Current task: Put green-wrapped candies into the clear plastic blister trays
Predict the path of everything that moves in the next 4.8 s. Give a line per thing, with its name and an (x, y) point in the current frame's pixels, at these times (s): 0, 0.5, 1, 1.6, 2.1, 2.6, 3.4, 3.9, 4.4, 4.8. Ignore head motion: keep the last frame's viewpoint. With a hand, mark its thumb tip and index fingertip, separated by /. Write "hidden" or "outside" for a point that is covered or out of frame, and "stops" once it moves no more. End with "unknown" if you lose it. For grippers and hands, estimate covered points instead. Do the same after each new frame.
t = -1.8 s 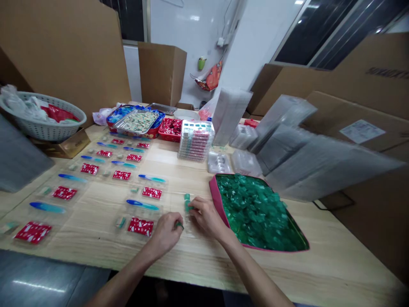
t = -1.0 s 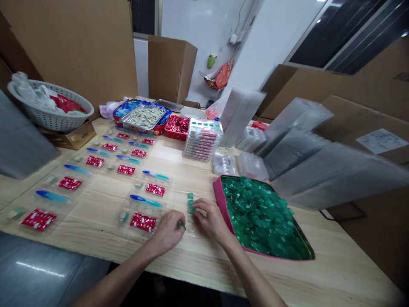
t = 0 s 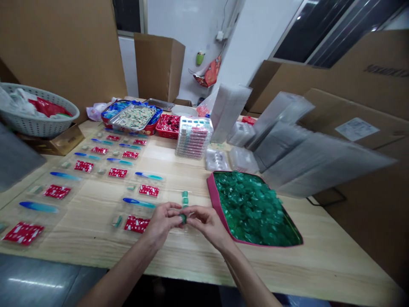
clear plastic blister tray: (181, 205) (183, 210) (182, 210) (183, 210) (181, 211) (181, 211) (181, 211) (181, 211) (183, 246) (166, 235)
green-wrapped candy: (185, 209) (186, 209) (186, 209) (186, 209) (186, 209) (186, 209) (186, 209) (186, 209) (184, 244) (167, 231)
green-wrapped candy: (183, 218) (188, 217) (186, 218) (186, 218) (186, 218) (186, 218) (186, 218) (186, 218) (180, 252) (159, 236)
green-wrapped candy: hidden hidden hidden (232, 213) (191, 224) (191, 236) (189, 227) (188, 228) (170, 236) (151, 243)
left hand: (186, 219)/(182, 208) (180, 232)/(185, 232) (181, 232)/(184, 233) (183, 233)/(185, 234) (188, 233)/(191, 227) (189, 240)/(192, 235) (187, 221)/(186, 229) (185, 228)/(190, 231) (177, 293)/(180, 270) (146, 248)/(157, 238)
right hand: (186, 219)/(182, 213) (194, 219)/(186, 220) (229, 211)/(224, 210) (231, 216)/(230, 210) (193, 227)/(192, 217) (190, 241)/(186, 232) (190, 228)/(191, 229) (195, 228)/(190, 230) (199, 228)/(192, 222) (187, 236)/(182, 215)

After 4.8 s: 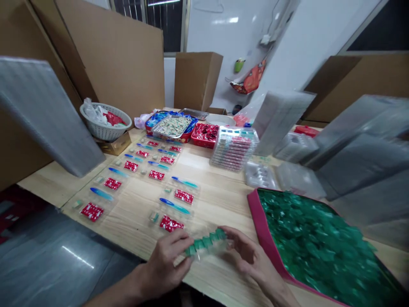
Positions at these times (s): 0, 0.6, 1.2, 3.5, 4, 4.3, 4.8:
clear plastic blister tray: (206, 246) (185, 189) (209, 190) (208, 182) stops
clear plastic blister tray: hidden hidden hidden (263, 170) (217, 239) (232, 243) (222, 248)
blister pack with blue handle and red packet: (181, 192) (181, 192) (209, 192) (207, 183) stops
left hand: (188, 253)/(198, 246) (170, 177)/(170, 177) (205, 194)/(195, 185) unknown
right hand: (230, 255)/(222, 229) (196, 186)/(200, 184) (233, 200)/(233, 193) (262, 181)/(263, 179) (217, 256)/(221, 263) (309, 250)/(306, 249) (312, 250)/(306, 238)

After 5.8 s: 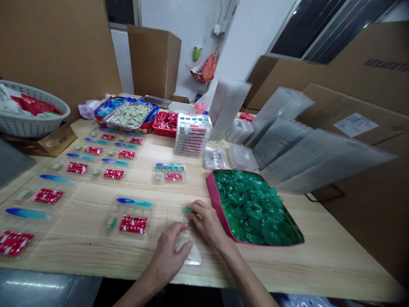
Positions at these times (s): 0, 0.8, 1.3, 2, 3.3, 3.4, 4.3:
left hand: (189, 242)/(190, 229) (189, 245)/(190, 236) (188, 246)/(190, 239) (186, 246)/(190, 245) (185, 243)/(187, 243) (185, 243)/(187, 243) (227, 226)/(223, 222)
right hand: (192, 212)/(186, 210) (205, 214)/(197, 207) (240, 211)/(235, 207) (189, 221)/(183, 222) (244, 216)/(238, 210) (242, 217)/(233, 210) (226, 225)/(223, 221)

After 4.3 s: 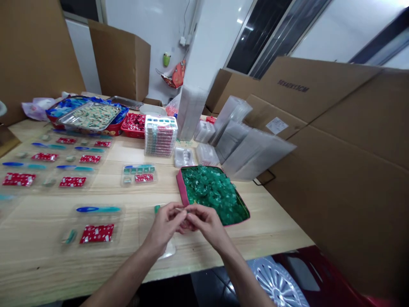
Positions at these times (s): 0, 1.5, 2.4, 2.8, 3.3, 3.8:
green-wrapped candy: hidden (183, 237) (185, 236) (171, 236) (162, 244) (170, 239)
left hand: (188, 213)/(186, 211) (189, 223)/(192, 223) (190, 224)/(183, 230) (180, 223)/(178, 226) (175, 221)/(171, 236) (182, 226)/(182, 222)
right hand: (187, 214)/(186, 211) (210, 210)/(204, 211) (190, 234)/(194, 244) (208, 195)/(208, 199) (201, 197)/(202, 200) (193, 218)/(189, 224)

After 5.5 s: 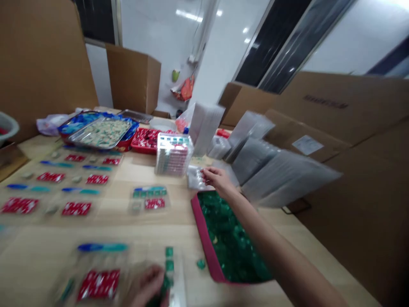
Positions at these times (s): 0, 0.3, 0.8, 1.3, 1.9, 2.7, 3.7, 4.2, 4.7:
green-wrapped candy: hidden (163, 306) outside (177, 291) (164, 289) (170, 288) stops
green-wrapped candy: hidden hidden outside outside outside outside outside (170, 304) (172, 301)
green-wrapped candy: (163, 288) outside outside outside outside outside outside outside outside
left hand: (170, 269)/(170, 267) (165, 290)/(164, 297) outside outside (134, 292)/(151, 300) outside outside (125, 300)/(146, 297) outside/(160, 292)
right hand: (200, 173)/(200, 178) outside/(162, 302) outside (178, 302)/(179, 295) (168, 294)/(162, 294) outside outside outside outside

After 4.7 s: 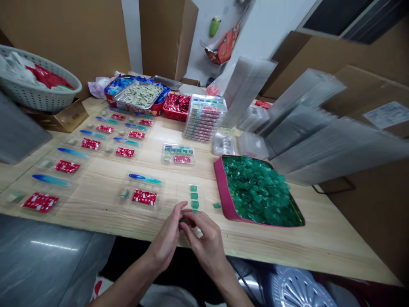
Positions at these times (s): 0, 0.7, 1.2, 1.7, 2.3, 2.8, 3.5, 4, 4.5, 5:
clear plastic blister tray: (190, 206) (190, 206) (190, 206) (191, 207) (192, 208) (184, 224) (160, 204) (143, 188) (147, 191) (180, 152)
blister pack with blue handle and red packet: (141, 192) (141, 192) (141, 192) (141, 192) (141, 192) (141, 192) (141, 192) (141, 191) (147, 193) (180, 154)
green-wrapped candy: (194, 188) (194, 188) (194, 188) (196, 188) (195, 187) (191, 202) (177, 201) (158, 185) (163, 187) hidden
green-wrapped candy: (194, 196) (194, 196) (194, 196) (196, 195) (196, 194) (191, 210) (169, 199) (150, 184) (155, 186) hidden
green-wrapped candy: (195, 205) (195, 205) (195, 205) (197, 204) (197, 203) (189, 220) (162, 199) (143, 183) (147, 185) hidden
green-wrapped candy: (194, 214) (196, 212) (196, 212) (196, 212) (196, 212) (187, 231) (155, 197) (136, 181) (139, 184) hidden
green-wrapped candy: (183, 221) (196, 232) (198, 224) (197, 222) (191, 232) (185, 243) (146, 196) (128, 180) (131, 182) hidden
left hand: (176, 206)/(188, 203) (196, 235)/(199, 223) (195, 226)/(203, 228) (194, 222)/(200, 227) (194, 228)/(203, 227) (178, 247)/(186, 245) (142, 198)/(144, 192) (123, 180)/(125, 179) (124, 183)/(129, 184) (165, 145)/(164, 144)
right hand: (183, 223)/(180, 217) (199, 235)/(198, 235) (205, 227)/(201, 225) (202, 221)/(197, 224) (203, 223)/(195, 225) (215, 217)/(211, 206) (178, 201)/(178, 193) (160, 182)/(163, 178) (164, 188)/(163, 181) (196, 148)/(194, 142)

